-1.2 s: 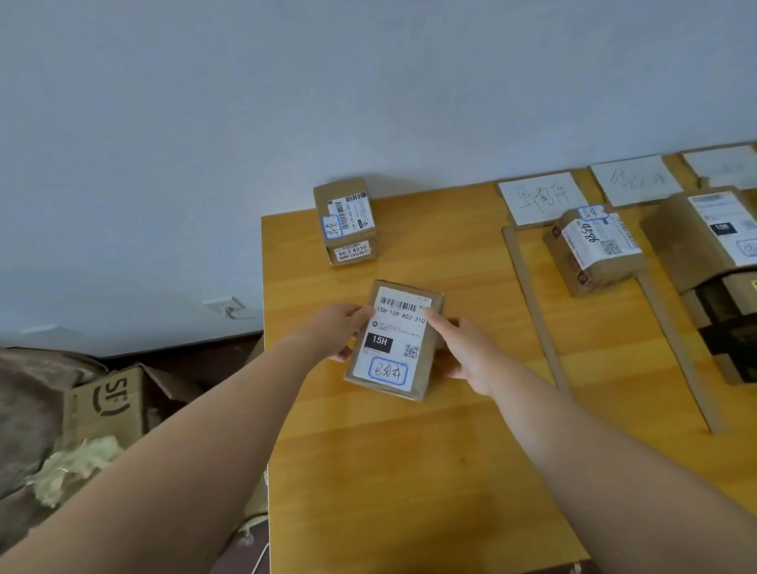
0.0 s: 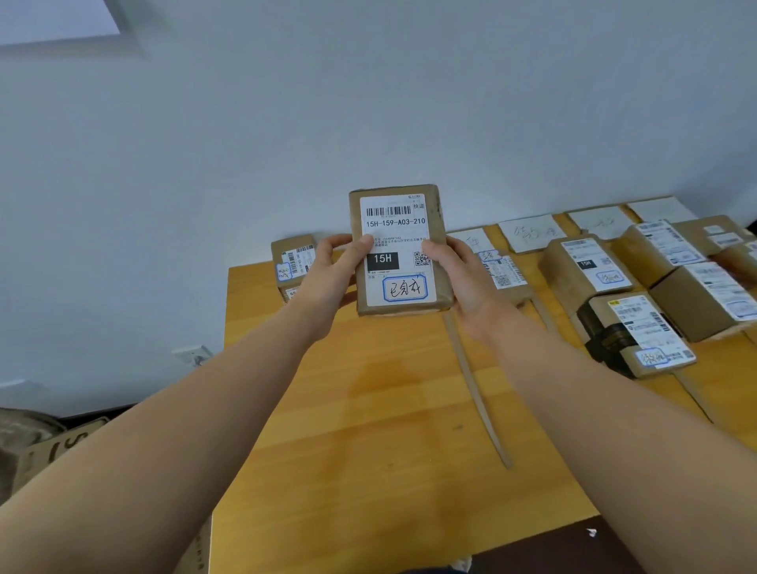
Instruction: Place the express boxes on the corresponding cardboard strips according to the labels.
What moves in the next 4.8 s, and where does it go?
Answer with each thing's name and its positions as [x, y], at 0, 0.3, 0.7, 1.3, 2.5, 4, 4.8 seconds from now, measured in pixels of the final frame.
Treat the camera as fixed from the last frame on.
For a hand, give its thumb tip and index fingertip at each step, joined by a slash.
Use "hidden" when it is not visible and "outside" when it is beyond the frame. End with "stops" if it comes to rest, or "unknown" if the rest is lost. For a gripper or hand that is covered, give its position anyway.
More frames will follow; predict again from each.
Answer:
flat cardboard box with 15H label: [400, 250] [433, 248] [571, 260] outside outside outside outside
left hand: [370, 236]/[358, 238] [410, 231]/[395, 226] [590, 244]/[564, 247] outside outside outside [728, 237]/[702, 233]
right hand: [419, 246]/[424, 239] [463, 248]/[463, 236] [651, 266]/[641, 259] outside outside outside outside/[738, 228]

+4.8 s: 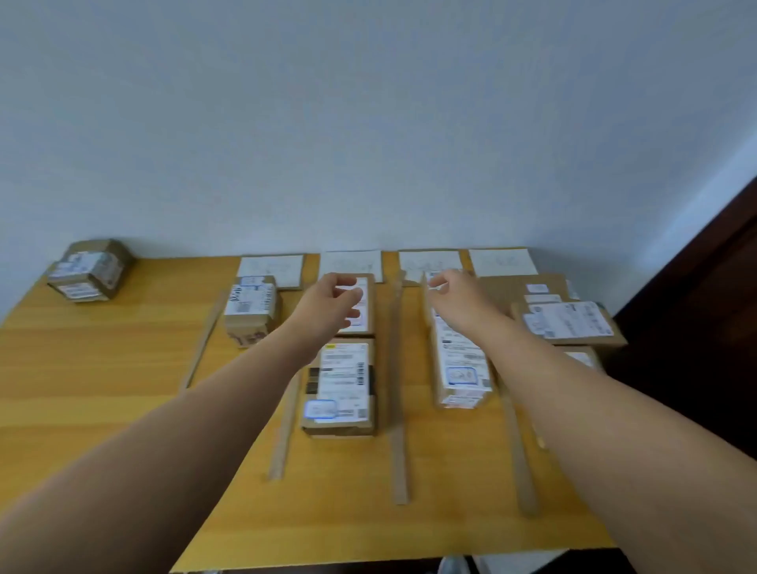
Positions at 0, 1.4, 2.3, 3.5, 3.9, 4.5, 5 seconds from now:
small cardboard box with blue-bordered corner sticker: [90, 271] [90, 271] [98, 267] [105, 282] [125, 293] [192, 374] [231, 381]
left hand: [359, 288]/[358, 281] [24, 274]/[32, 269] [97, 273]/[68, 260] [30, 297]/[41, 229] [47, 303]/[70, 261] [137, 371]/[153, 349] [156, 362]/[166, 357]
right hand: [430, 289]/[429, 283] [78, 277]/[105, 266] [119, 274]/[141, 262] [92, 267]/[157, 265] [103, 279]/[174, 271] [174, 373]/[228, 356] [222, 369]/[266, 368]

